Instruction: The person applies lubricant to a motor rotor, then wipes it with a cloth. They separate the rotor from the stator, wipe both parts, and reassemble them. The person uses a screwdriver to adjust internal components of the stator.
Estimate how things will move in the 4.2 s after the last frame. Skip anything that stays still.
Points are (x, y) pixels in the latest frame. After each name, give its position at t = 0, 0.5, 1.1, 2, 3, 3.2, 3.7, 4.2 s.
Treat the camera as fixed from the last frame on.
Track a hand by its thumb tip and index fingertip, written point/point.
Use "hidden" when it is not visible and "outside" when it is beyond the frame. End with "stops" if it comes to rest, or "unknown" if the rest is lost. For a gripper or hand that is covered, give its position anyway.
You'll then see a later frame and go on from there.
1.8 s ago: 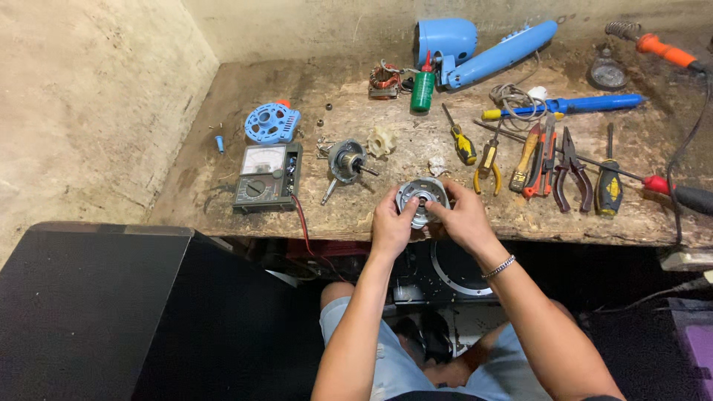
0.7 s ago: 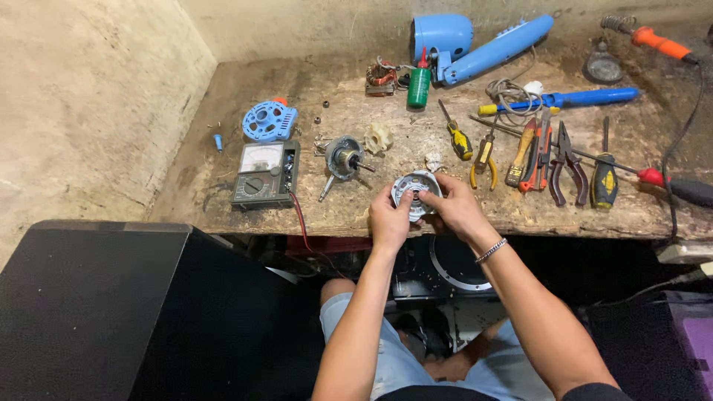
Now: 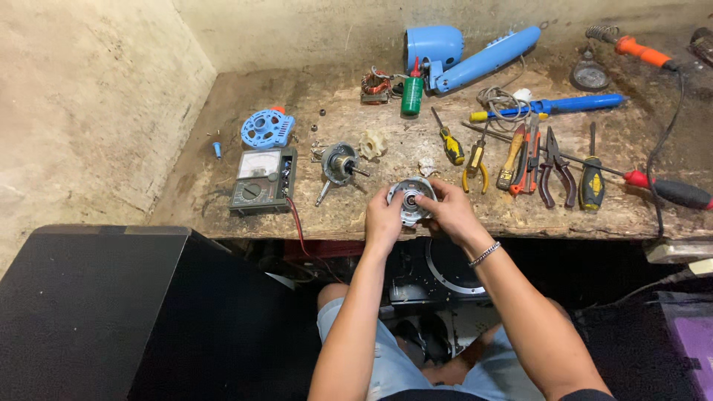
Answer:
right hand: (413, 199)/(415, 190) (416, 200)/(418, 191) (418, 196)/(420, 182) (414, 201)/(416, 183) (418, 205)/(409, 204) (427, 195)/(433, 193) (421, 202)/(425, 193) (411, 199)/(419, 188)

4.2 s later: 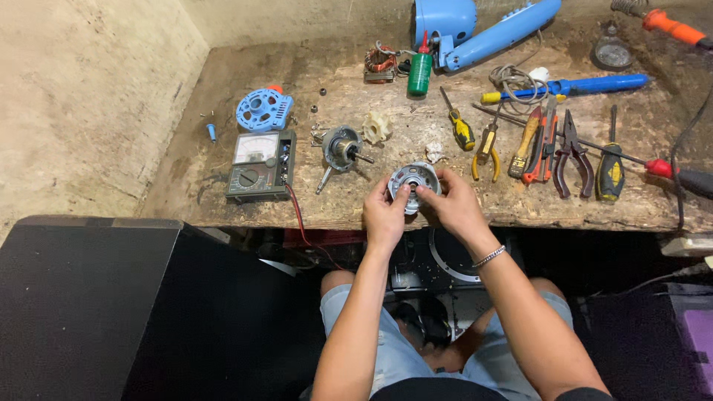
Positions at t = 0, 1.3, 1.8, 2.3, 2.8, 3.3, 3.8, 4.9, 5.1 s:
silver motor end housing: (413, 186) (417, 189) (418, 186) (429, 183) (413, 180) (412, 187) (407, 188) (407, 181) (408, 179)
small amber-handled screwdriver: (490, 134) (490, 134) (490, 134) (490, 134) (490, 134) (490, 134) (490, 134) (489, 136) (482, 147)
left hand: (407, 187)/(399, 175) (413, 187)/(405, 176) (410, 188)/(392, 169) (427, 206)/(430, 183) (414, 179)/(412, 174) (401, 171)/(408, 174) (408, 169)/(406, 173) (418, 164)/(412, 170) (421, 159)/(417, 168)
right hand: (418, 189)/(427, 176) (412, 189)/(421, 185) (419, 185)/(426, 183) (427, 184)/(436, 189) (432, 183)/(434, 170) (428, 185)/(428, 178) (421, 182)/(421, 176) (497, 149)/(498, 138) (478, 174)/(475, 153)

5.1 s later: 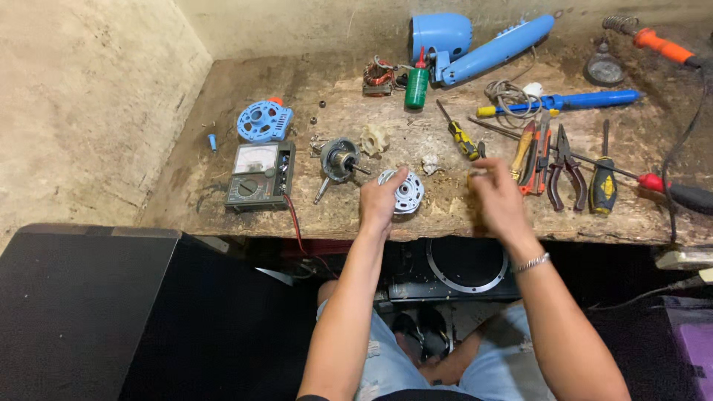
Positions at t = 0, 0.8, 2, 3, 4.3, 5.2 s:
silver motor end housing: (402, 190) (405, 195) (406, 192) (404, 195) (404, 195) (414, 199)
small amber-handled screwdriver: (475, 159) (442, 206) (450, 208) (445, 205) (446, 196) (466, 197)
left hand: (415, 172)/(411, 179) (427, 179)/(419, 185) (427, 180)/(418, 186) (422, 183)/(414, 186) (421, 184)/(414, 185) (427, 177)/(425, 190)
right hand: (470, 186)/(467, 166) (447, 205)/(431, 197) (457, 220)/(450, 203) (453, 207)/(445, 203) (449, 203)/(451, 202) (469, 213)/(472, 192)

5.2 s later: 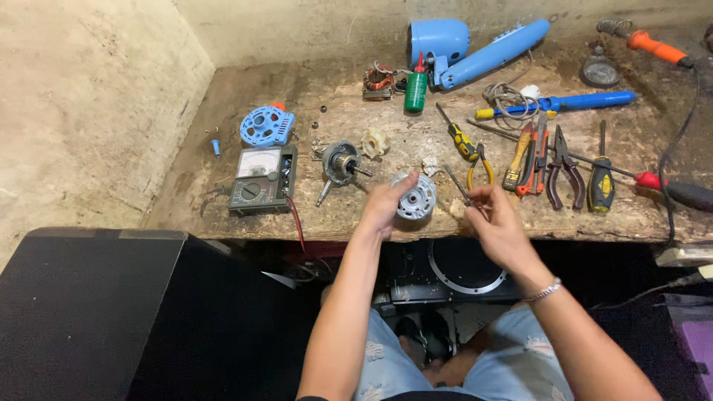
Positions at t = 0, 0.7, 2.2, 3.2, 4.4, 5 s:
silver motor end housing: (414, 197) (419, 200) (414, 196) (410, 204) (401, 203) (400, 196)
small amber-handled screwdriver: (466, 195) (455, 189) (444, 195) (436, 191) (428, 200) (430, 201)
left hand: (427, 175)/(425, 189) (416, 184)/(421, 191) (397, 186)/(410, 189) (404, 187)/(408, 199) (395, 181)/(395, 187) (396, 174)/(397, 183)
right hand: (469, 210)/(471, 190) (439, 199)/(441, 195) (428, 207)/(429, 201) (422, 202)/(424, 191) (416, 206)/(421, 202) (419, 205)/(430, 197)

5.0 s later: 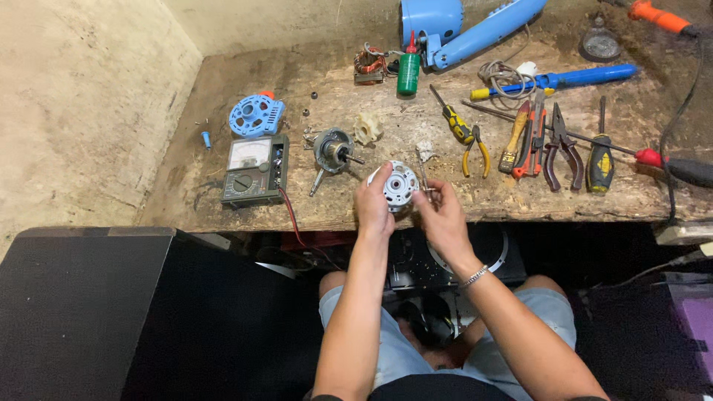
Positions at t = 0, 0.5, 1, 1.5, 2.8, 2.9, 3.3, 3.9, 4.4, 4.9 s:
silver motor end housing: (396, 185) (394, 183) (393, 183) (395, 179) (404, 174) stops
small amber-handled screwdriver: (427, 189) (438, 191) (436, 149) stops
dark-handled long-nose pliers: (560, 145) (560, 145) (560, 145) (561, 134) (431, 182) (430, 182) (429, 182) (443, 191) (448, 191) (483, 154)
left hand: (390, 163)/(393, 171) (406, 165)/(397, 170) (401, 165)/(395, 171) (398, 156)/(396, 166) (406, 151)/(401, 160) (407, 151)/(400, 159) (407, 151)/(401, 160) (411, 155)/(404, 161) (418, 158)/(411, 166) (417, 156)/(410, 165)
right hand: (415, 194)/(426, 185) (439, 206)/(435, 190) (472, 145)/(478, 128) (545, 156)/(555, 134) (428, 203)/(423, 176) (428, 205)/(423, 176) (431, 224)/(423, 176) (450, 202)/(439, 185) (454, 192)/(439, 183) (472, 169)/(476, 144)

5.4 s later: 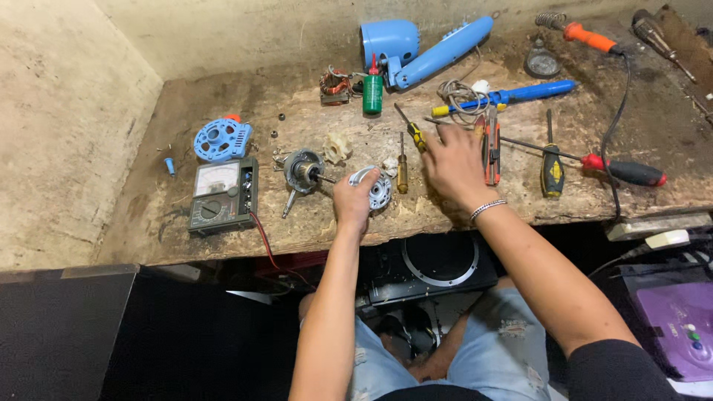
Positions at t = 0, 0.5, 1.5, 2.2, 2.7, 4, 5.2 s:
large black and yellow screwdriver: (551, 159) (549, 151) (483, 172) (442, 185) (441, 186) (439, 204) (467, 133)
right hand: (423, 154)/(424, 138) (536, 171)/(560, 155) (499, 186)/(491, 162) (455, 195)/(446, 177) (453, 196)/(446, 179) (451, 216)/(441, 197) (444, 153)/(461, 154)

